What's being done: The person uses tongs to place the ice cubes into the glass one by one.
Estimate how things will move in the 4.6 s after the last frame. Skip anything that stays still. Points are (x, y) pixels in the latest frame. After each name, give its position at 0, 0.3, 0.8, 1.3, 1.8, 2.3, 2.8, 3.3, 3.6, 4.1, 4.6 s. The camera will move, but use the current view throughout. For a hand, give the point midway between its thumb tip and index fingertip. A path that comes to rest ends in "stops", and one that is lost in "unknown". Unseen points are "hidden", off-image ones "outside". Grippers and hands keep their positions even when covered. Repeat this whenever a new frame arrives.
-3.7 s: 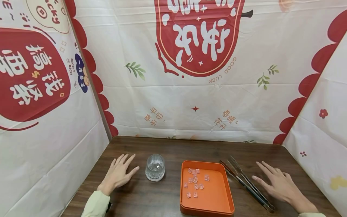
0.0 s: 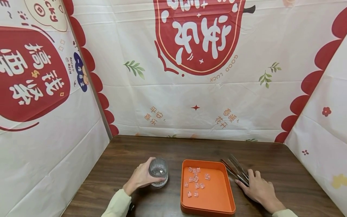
ribbed clear glass: (158, 172) (160, 175) (161, 178) (162, 179) (162, 180) stops
metal tongs with black grips: (246, 181) (246, 181) (245, 180) (247, 179) (249, 175) (244, 173) (240, 173) (235, 174) (233, 174) stops
left hand: (166, 169) (167, 172) (169, 175) (170, 177) (171, 177) (171, 179) stops
right hand: (248, 176) (247, 176) (246, 175) (249, 174) (251, 170) (243, 169) (236, 171) (231, 171) (227, 172) (228, 173) (229, 177)

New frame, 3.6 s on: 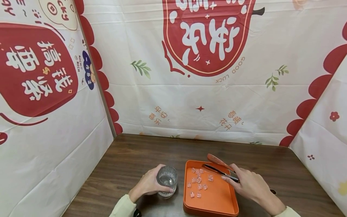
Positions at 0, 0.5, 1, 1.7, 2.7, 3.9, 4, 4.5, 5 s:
clear ice cube: (210, 178) (210, 178) (210, 178) (210, 178) (210, 178) (209, 177) (209, 177) (208, 174) (207, 171)
right hand: (231, 174) (232, 175) (232, 179) (232, 182) (231, 183) (230, 183) (230, 183) (230, 182) (231, 179)

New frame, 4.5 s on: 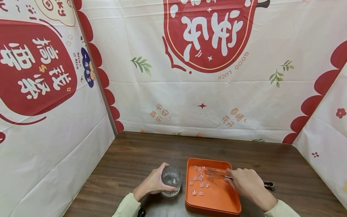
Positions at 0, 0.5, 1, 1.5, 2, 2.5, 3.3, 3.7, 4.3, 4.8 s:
metal tongs with black grips: (237, 178) (238, 176) (239, 175) (238, 173) (236, 170) (230, 166) (211, 169) (207, 172) stops
clear ice cube: (210, 173) (209, 170) (209, 167) (206, 164) (204, 162) (198, 158) (180, 164) (177, 167) stops
right hand: (232, 181) (233, 178) (234, 175) (233, 173) (231, 171) (226, 167) (206, 172) (203, 175) stops

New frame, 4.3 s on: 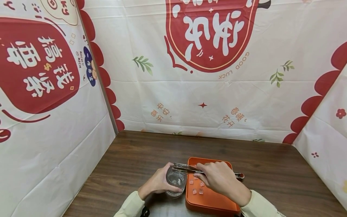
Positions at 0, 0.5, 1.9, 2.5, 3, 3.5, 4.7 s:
metal tongs with black grips: (207, 172) (207, 172) (215, 171) (222, 171) (232, 172) (237, 175) (237, 177)
clear ice cube: (177, 168) (177, 168) (177, 180) stops
right hand: (203, 174) (202, 174) (209, 174) (217, 170) (227, 172) (231, 175) (232, 178)

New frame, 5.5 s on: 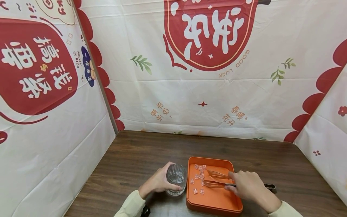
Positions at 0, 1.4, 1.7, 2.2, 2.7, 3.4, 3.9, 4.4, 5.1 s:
clear ice cube: (208, 182) (209, 178) (210, 178) (209, 176) (209, 176) (207, 176) (207, 174) (207, 171) (208, 177)
right hand: (233, 186) (234, 185) (235, 185) (235, 183) (233, 183) (230, 183) (233, 181) (234, 178) (233, 184)

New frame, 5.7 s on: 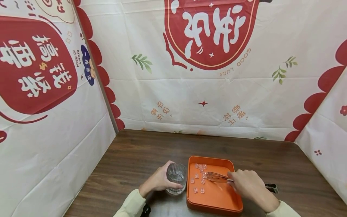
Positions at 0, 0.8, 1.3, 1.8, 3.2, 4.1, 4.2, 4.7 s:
metal tongs with black grips: (240, 181) (242, 175) (239, 172) (232, 169) (214, 167) (211, 168) stops
clear ice cube: (210, 177) (209, 168) (206, 164) (199, 161) (181, 161) (178, 164) stops
right hand: (235, 183) (235, 177) (233, 173) (227, 171) (209, 170) (207, 172) stops

